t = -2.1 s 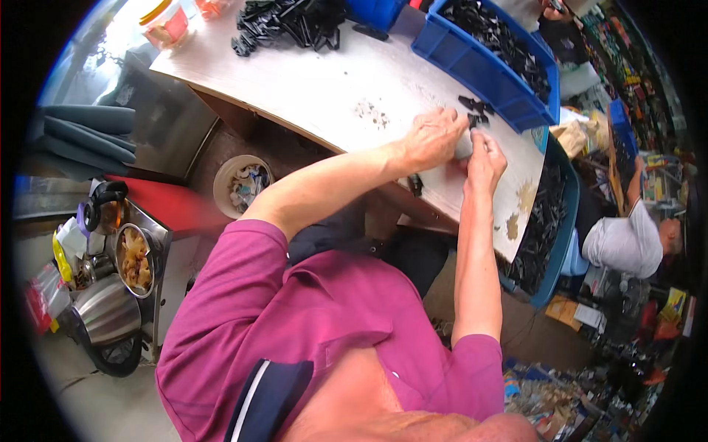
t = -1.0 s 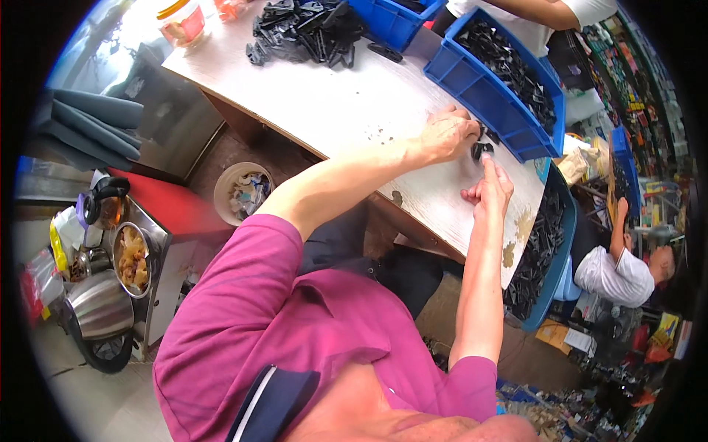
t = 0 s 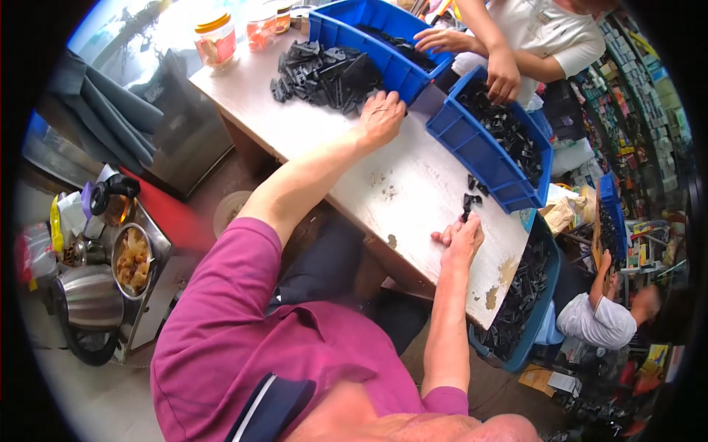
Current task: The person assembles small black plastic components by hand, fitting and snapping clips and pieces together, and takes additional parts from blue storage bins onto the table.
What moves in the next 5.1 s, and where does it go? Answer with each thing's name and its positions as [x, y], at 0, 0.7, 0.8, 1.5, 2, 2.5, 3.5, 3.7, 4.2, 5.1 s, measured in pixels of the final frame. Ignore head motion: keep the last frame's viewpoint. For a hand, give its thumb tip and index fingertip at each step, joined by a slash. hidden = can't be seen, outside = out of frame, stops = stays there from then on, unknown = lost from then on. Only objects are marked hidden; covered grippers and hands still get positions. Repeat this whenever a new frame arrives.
long black plastic housing: [402, 109] [404, 129] [408, 138] [455, 211] [458, 223] [446, 217] [462, 226] [462, 229] [459, 237] hidden
left hand: [394, 116]/[397, 112] [393, 131]/[396, 125] [396, 140]/[398, 134] [454, 201]/[446, 207] [461, 214]/[455, 216] [444, 207]/[441, 214] [459, 216]/[453, 218] [465, 225]/[462, 223] [465, 226]/[461, 224] [373, 132]/[381, 127]
right hand: [474, 212]/[460, 222] [476, 215]/[463, 221] [475, 216]/[462, 222] [476, 213]/[461, 219] [474, 222]/[461, 232] [473, 224]/[458, 231] [473, 225]/[459, 231] [474, 228]/[462, 234] [474, 229]/[462, 228] [522, 248]/[513, 252]

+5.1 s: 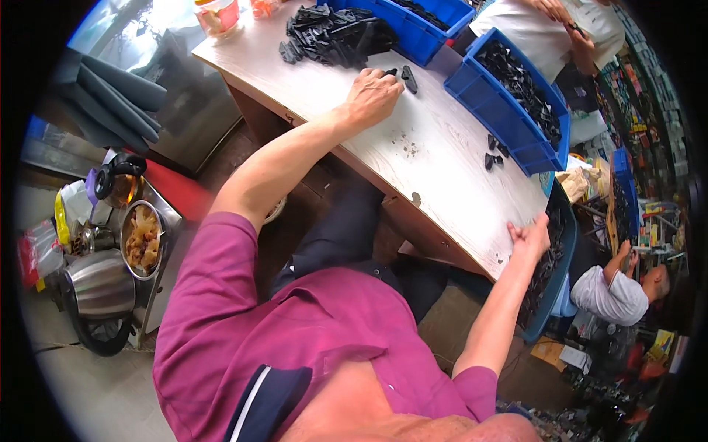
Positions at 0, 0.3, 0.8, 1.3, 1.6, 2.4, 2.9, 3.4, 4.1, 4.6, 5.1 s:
long black plastic housing: [389, 73] [400, 82] [404, 92] [395, 93] [395, 93] [417, 109] [461, 169] [470, 178] hidden hidden hidden
long black plastic housing: [409, 78] [409, 78] [409, 78] [409, 78] [409, 78] [409, 78] [409, 78] [409, 78] [436, 110] [440, 125] [434, 125]
small black plastic clip: [489, 161] [489, 161] [492, 157] [467, 171] [459, 164] [471, 167] [472, 169] hidden hidden hidden hidden
small black plastic clip: [499, 160] [499, 160] [499, 160] [499, 160] [499, 160] [499, 160] [499, 160] [499, 160] [499, 160] [498, 156] [475, 179]
left hand: [388, 92]/[396, 87] [388, 95]/[403, 88] [398, 90]/[403, 79] [461, 167]/[464, 160] [456, 158]/[452, 158] [414, 115]/[409, 107] [456, 162]/[451, 162] [460, 158]/[465, 148] [437, 114]/[436, 100] [432, 124]/[432, 115] [467, 172]/[469, 164]
right hand: [542, 212]/[532, 216] [509, 173]/[508, 184] [488, 157]/[494, 164] [471, 161]/[463, 173] [466, 156]/[454, 167] [482, 166]/[467, 174] [484, 170]/[468, 175] [486, 174]/[472, 180] [524, 183]/[524, 185] [497, 160]/[498, 163] [475, 172]/[470, 176]

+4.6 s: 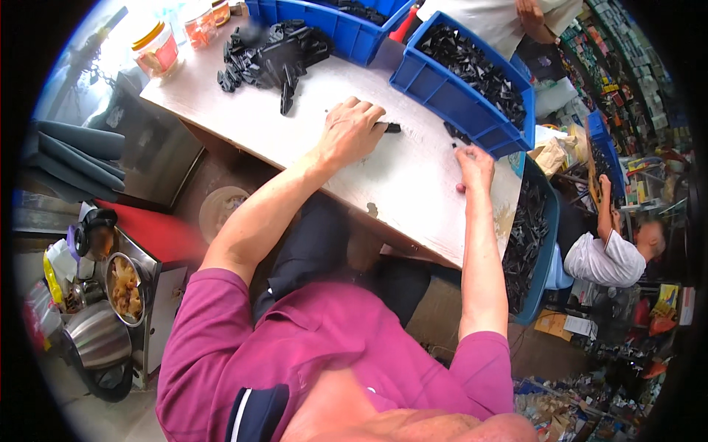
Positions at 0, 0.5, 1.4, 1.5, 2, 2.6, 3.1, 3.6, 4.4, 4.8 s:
long black plastic housing: [386, 127] [381, 127] [381, 127] [388, 127] [417, 166] [444, 178] [460, 181] hidden hidden hidden
long black plastic housing: [288, 97] [288, 97] [288, 97] [288, 97] [288, 97] [288, 97] [286, 88] [327, 112] [377, 133] [366, 132]
small black plastic clip: [456, 146] [429, 179] [421, 174] [426, 174] [442, 171] hidden hidden hidden hidden hidden
small black plastic clip: [464, 138] [464, 138] [464, 138] [464, 138] [464, 138] [464, 138] [464, 138] [464, 138] [462, 142] [423, 161]
left hand: [380, 127]/[379, 117] [423, 170]/[425, 161] [409, 148]/[402, 142] [393, 133]/[383, 124] [408, 164]/[406, 157] [439, 174]/[435, 172] [298, 100]/[287, 89] [324, 118]/[321, 107] [371, 126]/[370, 116] [421, 166]/[424, 154]
right hand: [457, 149]/[460, 152] [432, 167]/[428, 173] [433, 164]/[422, 177] [439, 165]/[425, 177] [456, 168]/[437, 174] [454, 175]/[442, 182] [480, 181]/[466, 190] [510, 180]/[505, 185] [466, 143]/[467, 147] [432, 165]/[431, 173]

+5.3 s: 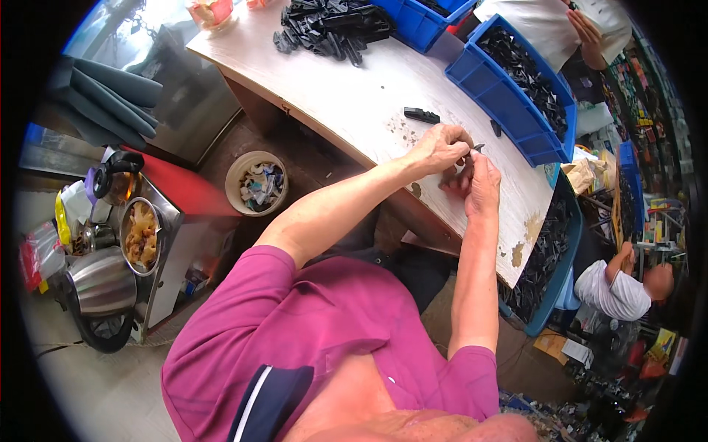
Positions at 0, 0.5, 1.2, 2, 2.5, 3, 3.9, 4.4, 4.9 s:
long black plastic housing: [421, 115] [421, 115] [421, 115] [449, 145] [471, 159] [465, 161] [483, 166] hidden hidden
long black plastic housing: [353, 53] [353, 53] [353, 53] [353, 53] [353, 53] [353, 53] [360, 58] [430, 116] [433, 117]
small black plastic clip: [477, 148] [473, 148] [461, 153] [484, 161] [485, 158] hidden hidden hidden hidden
left hand: [465, 149]/[469, 149] [469, 145]/[475, 146] [465, 141]/[463, 140] [449, 145]/[445, 138] [465, 148]/[461, 148] [478, 158]/[474, 152] [352, 68]/[353, 58] [410, 116]/[420, 111] [423, 113]/[421, 109]
right hand: [474, 149]/[465, 160] [476, 147]/[463, 161] [472, 149]/[462, 160] [494, 159]/[476, 166] [493, 161]/[476, 168] [487, 161]/[472, 162] [503, 164]/[489, 173] [548, 180]/[541, 185] [497, 132]/[500, 135]

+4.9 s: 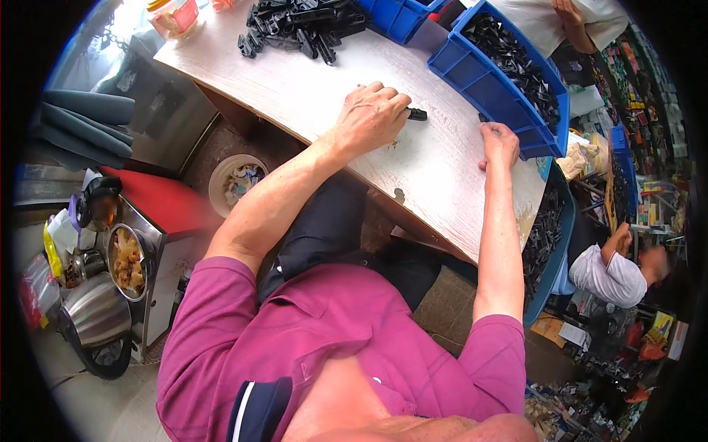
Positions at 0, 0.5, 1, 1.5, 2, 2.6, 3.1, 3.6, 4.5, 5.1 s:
long black plastic housing: [415, 114] [405, 111] [405, 111] [414, 111] [446, 155] [460, 165] [526, 186] hidden hidden hidden
small black plastic clip: [483, 119] [454, 155] [441, 149] [456, 155] [467, 159] hidden hidden hidden hidden hidden
left hand: [404, 110]/[401, 106] [448, 143]/[451, 132] [439, 130]/[438, 128] [407, 111]/[402, 97] [437, 150]/[433, 144] [457, 157]/[451, 158] [457, 164]/[454, 160] [454, 167]/[452, 161] [403, 145]/[397, 143] [405, 143]/[399, 140]
right hand: [485, 125]/[488, 128] [463, 147]/[458, 154] [452, 144]/[446, 157] [469, 147]/[456, 160] [480, 158]/[463, 165] [476, 162]/[465, 169] [537, 192]/[524, 190] [546, 241]/[536, 235] [536, 241]/[530, 237] [535, 240]/[528, 233]

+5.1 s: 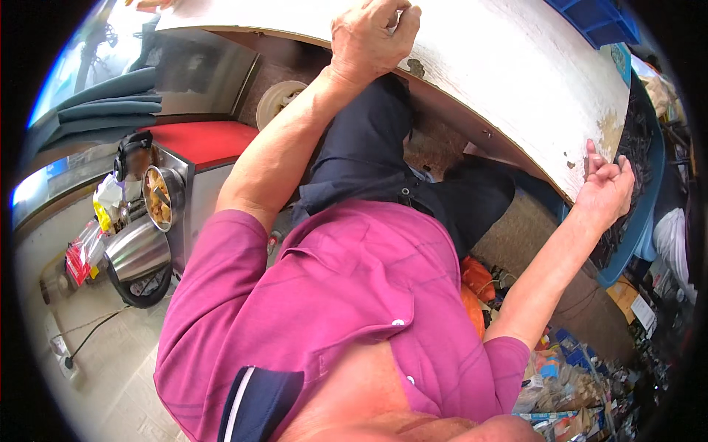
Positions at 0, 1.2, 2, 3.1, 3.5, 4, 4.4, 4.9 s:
left hand: [414, 9]/[406, 8] [412, 10]/[411, 11] [404, 15]/[401, 14] [406, 14]/[401, 12] [406, 16]/[404, 15] [406, 20]/[405, 19] [406, 22]/[406, 22] [409, 25]/[408, 26]

